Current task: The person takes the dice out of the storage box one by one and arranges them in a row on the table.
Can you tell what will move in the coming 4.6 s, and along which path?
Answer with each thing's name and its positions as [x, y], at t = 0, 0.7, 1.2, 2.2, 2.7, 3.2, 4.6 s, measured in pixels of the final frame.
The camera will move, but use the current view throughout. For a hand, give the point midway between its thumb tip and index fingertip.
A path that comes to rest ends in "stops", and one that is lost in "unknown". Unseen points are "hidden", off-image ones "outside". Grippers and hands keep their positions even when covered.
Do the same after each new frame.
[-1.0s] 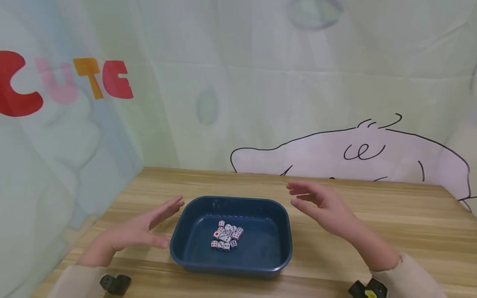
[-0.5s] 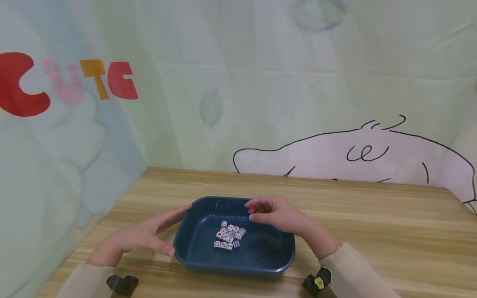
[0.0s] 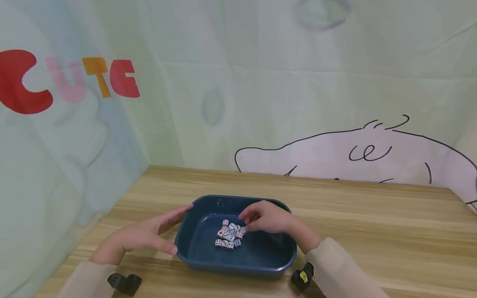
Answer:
white die with blue and red pips: [243, 229] [243, 230] [244, 230] [286, 190] [301, 199] [303, 205] [303, 208]
right hand: [234, 223] [235, 230] [236, 231] [275, 193] [290, 200] [292, 207] [279, 185]

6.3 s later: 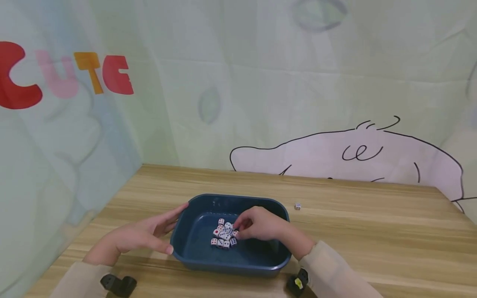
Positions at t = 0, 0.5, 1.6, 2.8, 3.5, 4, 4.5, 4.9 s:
white die with red four on top: [236, 233] [236, 233] [236, 235] [258, 204] [305, 190] [312, 195] [307, 201] [306, 205]
right hand: [227, 233] [228, 233] [228, 235] [249, 205] [293, 191] [301, 196] [297, 201] [295, 205]

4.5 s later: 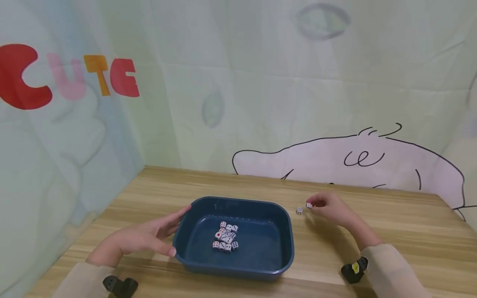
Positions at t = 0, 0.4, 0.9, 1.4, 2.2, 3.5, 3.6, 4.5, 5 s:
right hand: [298, 205] [297, 209] [296, 211] [295, 211] [291, 198] [231, 225] [229, 228] [228, 242] [228, 243]

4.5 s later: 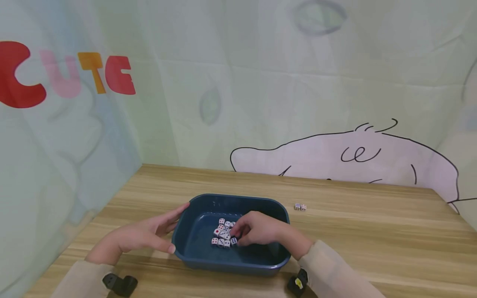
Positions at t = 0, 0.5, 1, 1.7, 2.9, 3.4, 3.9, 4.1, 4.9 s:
white die with blue six on top: [233, 241] [234, 241] [234, 241] [236, 233] [302, 199] [312, 201] [310, 205] stops
right hand: [227, 239] [227, 240] [227, 241] [229, 233] [291, 200] [300, 202] [300, 207] stops

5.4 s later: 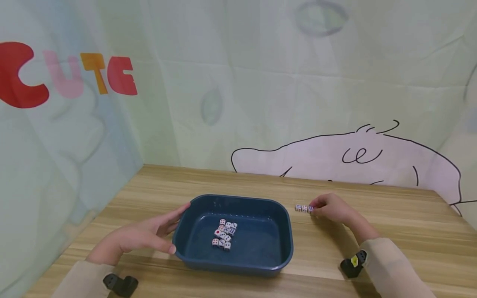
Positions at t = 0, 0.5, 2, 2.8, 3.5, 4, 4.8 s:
right hand: [301, 210] [301, 201] [239, 214] [221, 233] [219, 243] [220, 245] [219, 247]

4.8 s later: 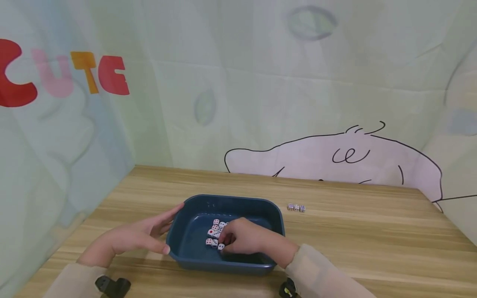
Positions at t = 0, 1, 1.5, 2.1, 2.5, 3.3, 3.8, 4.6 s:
white die with blue pips on top: [221, 247] [226, 237] [251, 215] [290, 199] [300, 199] [309, 203] [309, 206] [308, 209]
right hand: [213, 247] [218, 236] [243, 216] [280, 201] [290, 200] [297, 204] [298, 206] [298, 209]

